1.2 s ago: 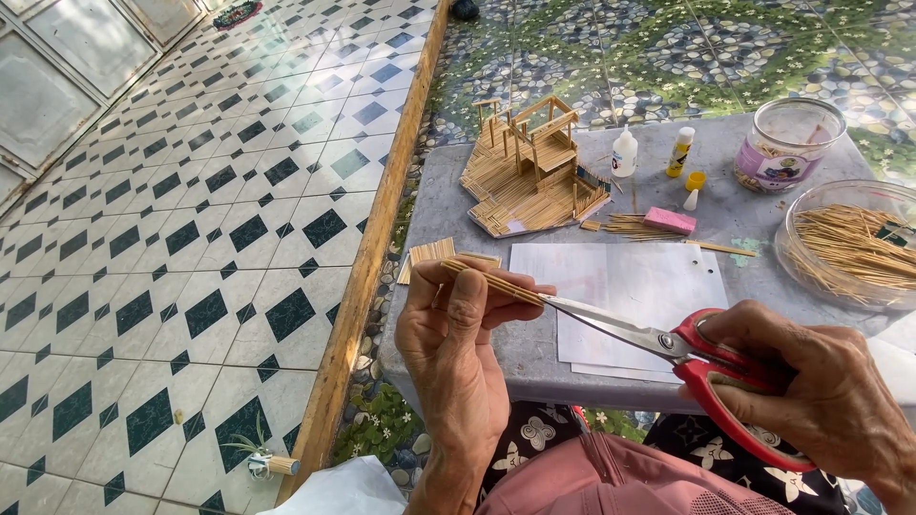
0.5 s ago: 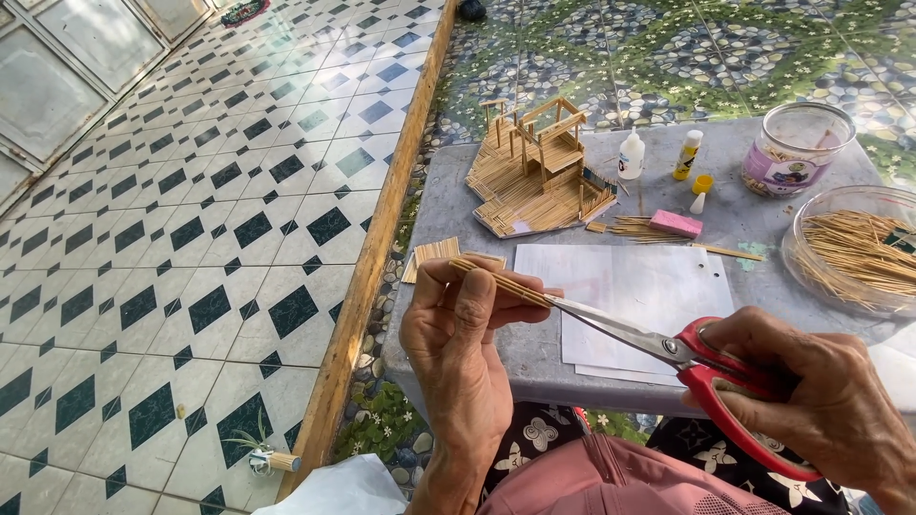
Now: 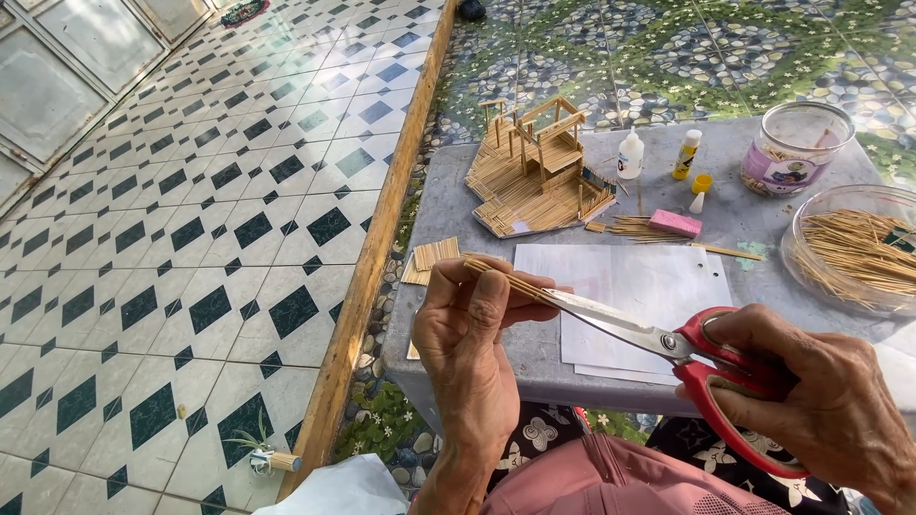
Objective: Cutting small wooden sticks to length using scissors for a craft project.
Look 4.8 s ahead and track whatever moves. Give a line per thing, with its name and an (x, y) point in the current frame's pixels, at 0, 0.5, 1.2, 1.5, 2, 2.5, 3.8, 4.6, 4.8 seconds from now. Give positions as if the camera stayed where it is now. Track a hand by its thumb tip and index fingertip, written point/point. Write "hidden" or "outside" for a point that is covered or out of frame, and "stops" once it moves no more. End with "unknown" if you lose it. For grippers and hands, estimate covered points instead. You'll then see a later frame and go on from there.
red-handled scissors: (673, 343) (668, 344) (669, 341) (672, 336) (671, 338) (658, 346) (661, 340) (684, 322) (676, 306)
small bundle of wooden sticks: (512, 283) (498, 288) (487, 285) (486, 285) (488, 287) (482, 284) (487, 287) (470, 279) (508, 285)
left hand: (494, 280)/(507, 274) (478, 276)/(491, 284) (459, 277)/(480, 276) (459, 278)/(480, 278) (465, 277)/(484, 283) (457, 278)/(477, 276) (470, 289)/(482, 282) (441, 278)/(463, 279) (487, 280)/(506, 283)
right hand: (699, 394)/(707, 342) (698, 393)/(711, 332) (703, 388)/(715, 328) (707, 384)/(721, 325) (710, 383)/(719, 327) (680, 390)/(686, 355) (688, 392)/(700, 344) (689, 371)/(693, 343) (689, 337)/(697, 307)

